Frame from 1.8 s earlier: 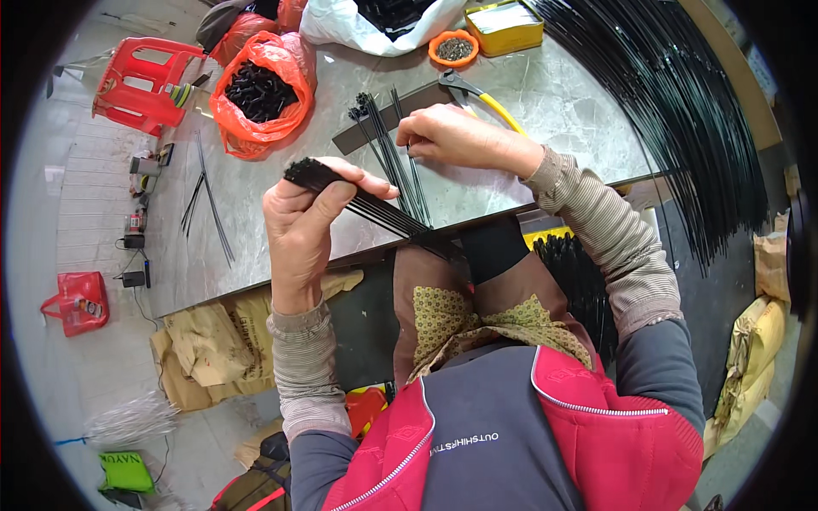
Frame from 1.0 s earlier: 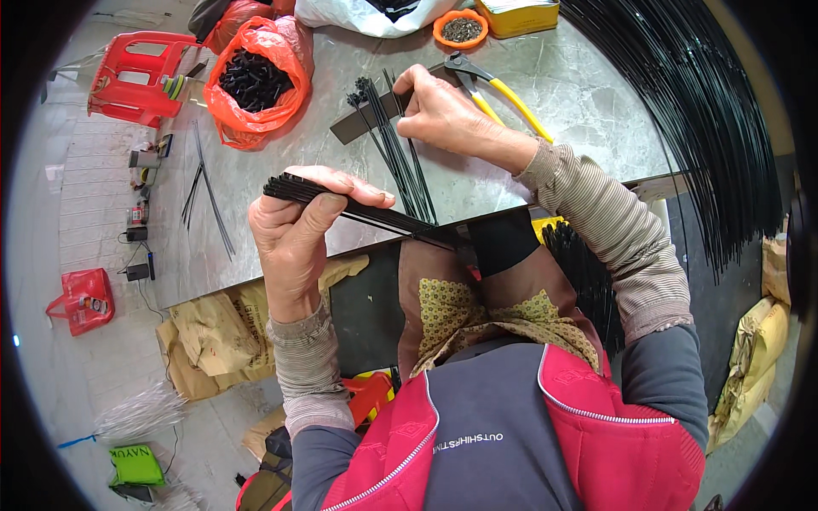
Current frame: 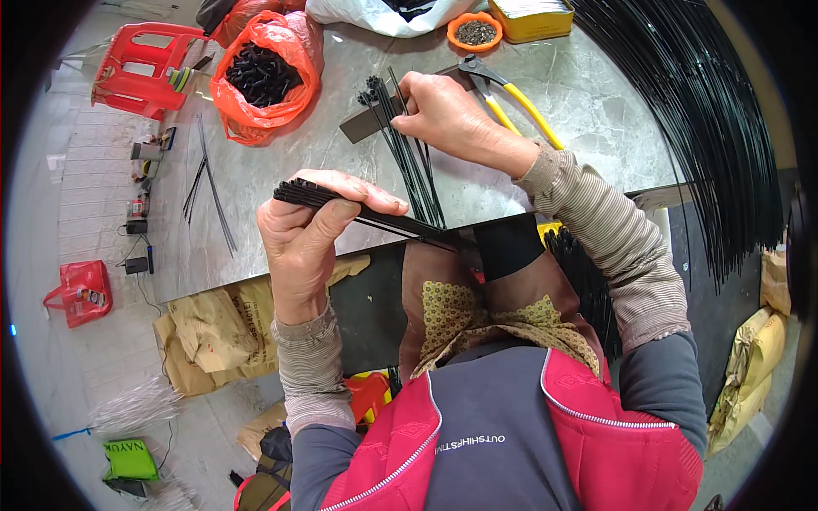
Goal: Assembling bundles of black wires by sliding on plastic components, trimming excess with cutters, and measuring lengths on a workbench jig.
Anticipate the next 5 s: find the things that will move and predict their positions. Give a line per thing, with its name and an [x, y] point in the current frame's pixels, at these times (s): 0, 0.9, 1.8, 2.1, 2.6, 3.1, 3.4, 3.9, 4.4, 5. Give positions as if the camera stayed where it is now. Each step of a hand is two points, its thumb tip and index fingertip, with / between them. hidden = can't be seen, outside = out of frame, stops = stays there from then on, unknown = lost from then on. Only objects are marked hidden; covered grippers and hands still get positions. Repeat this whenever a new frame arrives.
left hand: [352, 204]/[359, 190] [345, 206]/[348, 194] [343, 206]/[348, 197] [342, 205]/[347, 197] [340, 208]/[345, 200] stops
right hand: [399, 119]/[408, 95] [428, 70]/[433, 46] [391, 125]/[387, 92] [376, 151]/[374, 99] [382, 139]/[373, 102] [384, 124]/[397, 117] [385, 121]/[395, 103] [371, 142]/[375, 116] [370, 123]/[379, 94] [389, 67]/[400, 43]

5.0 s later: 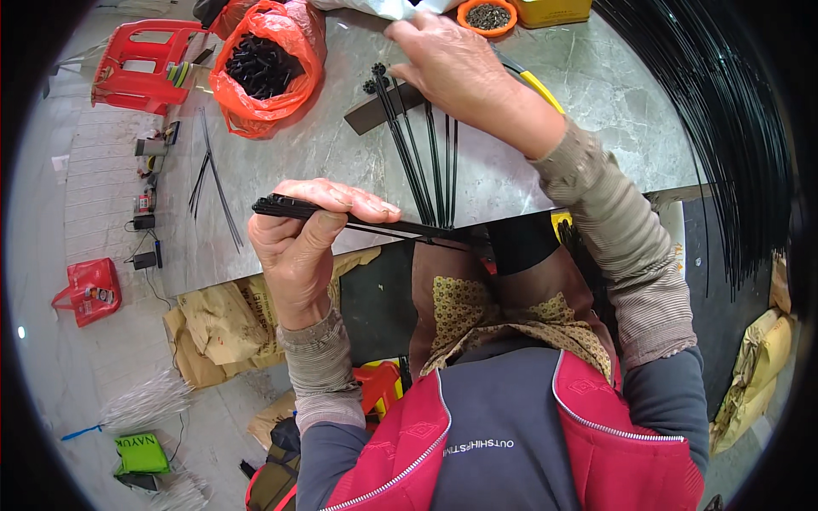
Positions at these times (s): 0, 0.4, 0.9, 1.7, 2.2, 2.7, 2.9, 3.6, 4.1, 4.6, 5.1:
bundle of black umbrella ribs: [390, 226] [391, 227] [411, 219] [411, 205] [421, 206] [420, 192] [427, 223] [415, 232] [415, 231] [418, 228] [410, 228]
yellow-handled cutters: [534, 84] [534, 84] [534, 84] [534, 84] [534, 84] [534, 84] [534, 84] [531, 107] [600, 36] [608, 33] [608, 33]
left hand: [339, 213]/[343, 203] [337, 213]/[339, 201] [367, 199]/[381, 185] [378, 176]/[398, 153] [431, 242]/[438, 238] [426, 226]/[434, 224] [408, 208]/[425, 209] [403, 206]/[414, 203] [400, 204]/[414, 201] [400, 203]/[408, 198] [400, 193]/[408, 149]
right hand: [394, 54]/[406, 28] [419, 126]/[427, 110] [413, 159]/[409, 144] [438, 239]/[428, 188] [446, 243]/[428, 199] [452, 248]/[427, 195] [479, 258]/[442, 194] [496, 93]/[525, 53] [586, 46]/[606, 16] outside outside

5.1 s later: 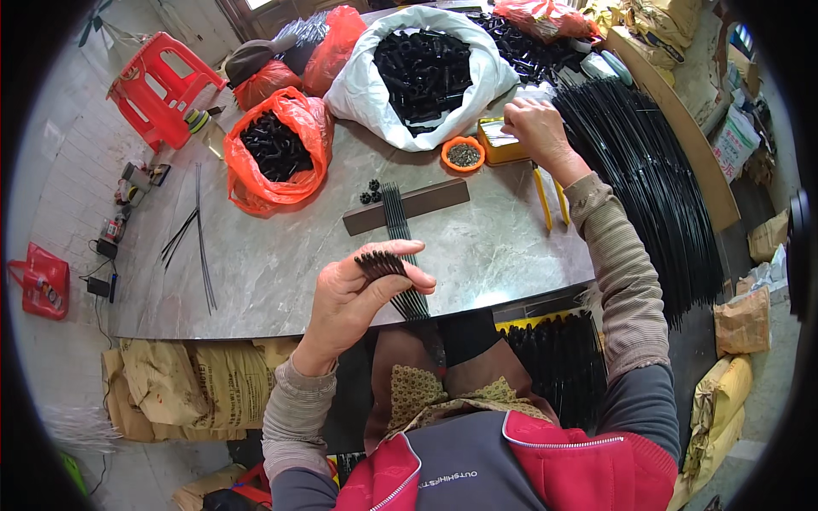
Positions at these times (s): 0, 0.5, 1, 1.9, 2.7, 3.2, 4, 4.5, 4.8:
thin silver wire: [509, 126] [432, 216] [427, 250] [424, 250] [421, 246] [420, 243] [416, 243] [411, 248] [416, 253]
right hand: [505, 127]/[512, 120] [453, 229]/[442, 220] [449, 260]/[444, 253] [443, 260]/[445, 258] [441, 258]/[436, 249] [442, 255]/[440, 247] [435, 252]/[433, 246] [430, 259]/[429, 252] [430, 261]/[413, 242]

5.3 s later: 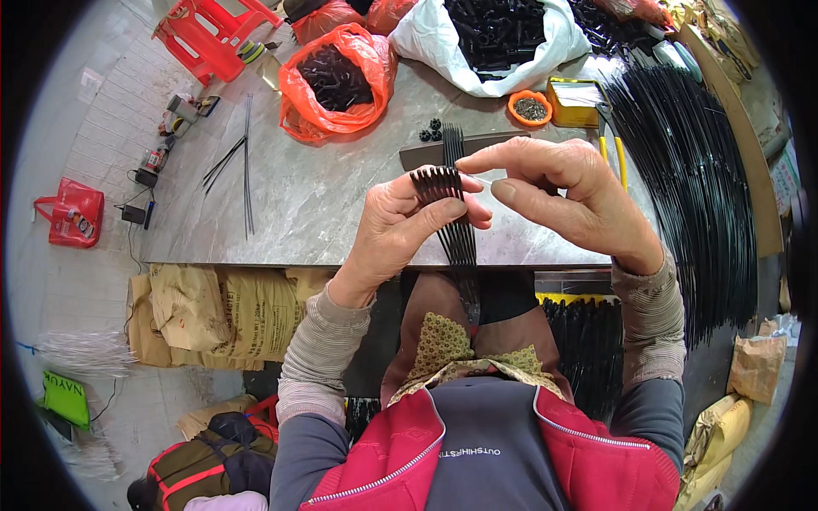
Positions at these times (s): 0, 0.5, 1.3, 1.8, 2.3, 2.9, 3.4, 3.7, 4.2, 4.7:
thin silver wire: [483, 181] [480, 180] [472, 180] [471, 176] [469, 179] [458, 176] stops
right hand: [503, 190]/[471, 166] [493, 190]/[468, 166] [484, 187]/[465, 169] [485, 187]/[473, 173] [477, 195]/[459, 174] [467, 191]/[446, 175] [467, 190]/[450, 176] [469, 190]/[453, 175] [466, 189]/[448, 169] [468, 187]/[446, 169]

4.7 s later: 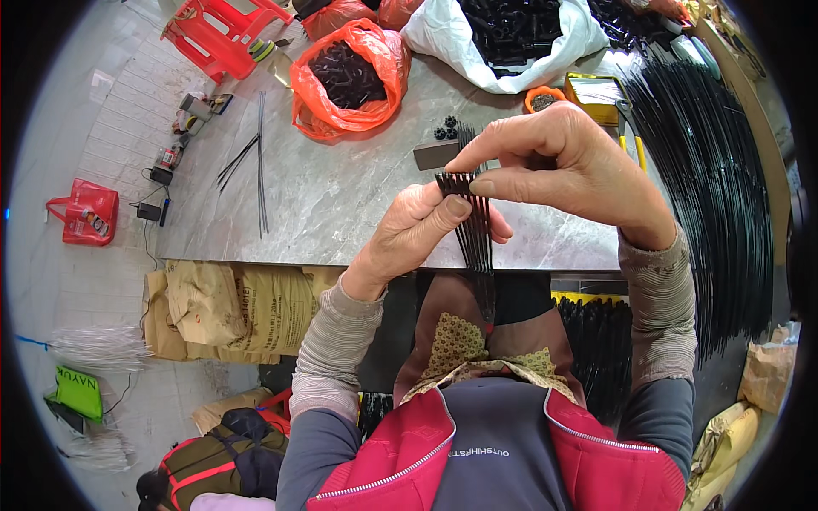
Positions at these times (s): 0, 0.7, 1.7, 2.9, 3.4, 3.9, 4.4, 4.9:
bundle of black umbrella ribs: [474, 240] [479, 239] [469, 218] [482, 213] stops
thin silver wire: [468, 178] [456, 176] [441, 296] [485, 334] [494, 331] [507, 331] [493, 319] [511, 347]
thin silver wire: hidden hidden hidden hidden hidden [574, 77] [478, 133] [492, 129]
left hand: [468, 201]/[497, 203] [480, 208]/[501, 218] [489, 296]/[497, 277] [484, 281]/[494, 280] [486, 279]/[494, 277] [488, 282]/[494, 278] stops
right hand: [480, 194]/[458, 175] [462, 196]/[445, 178] [465, 329]/[447, 281] [597, 92]/[601, 94] [601, 94]/[606, 91] [581, 80]/[583, 77] [491, 139]/[492, 133] [513, 128]/[508, 124]

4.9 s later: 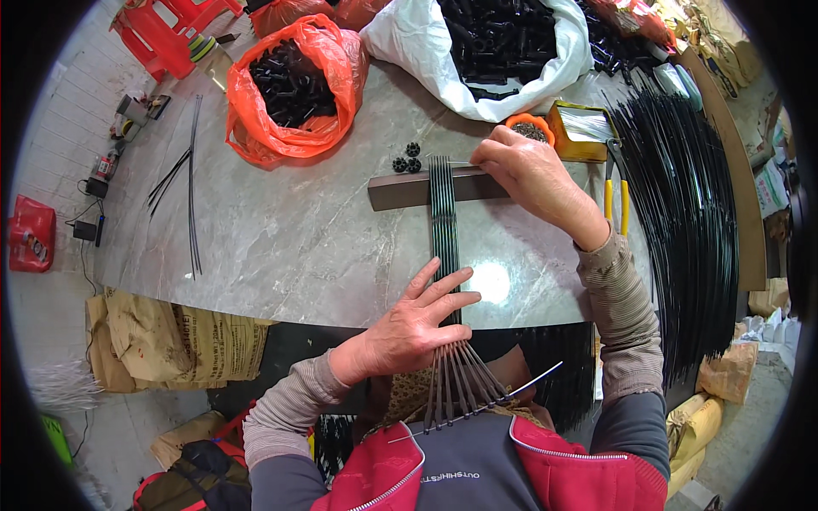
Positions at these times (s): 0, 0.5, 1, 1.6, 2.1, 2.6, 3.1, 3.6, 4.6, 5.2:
thin silver wire: [483, 408] [470, 413] [467, 418] [457, 411] [457, 414] [454, 415] [459, 408] [448, 394] [438, 383] [437, 379]

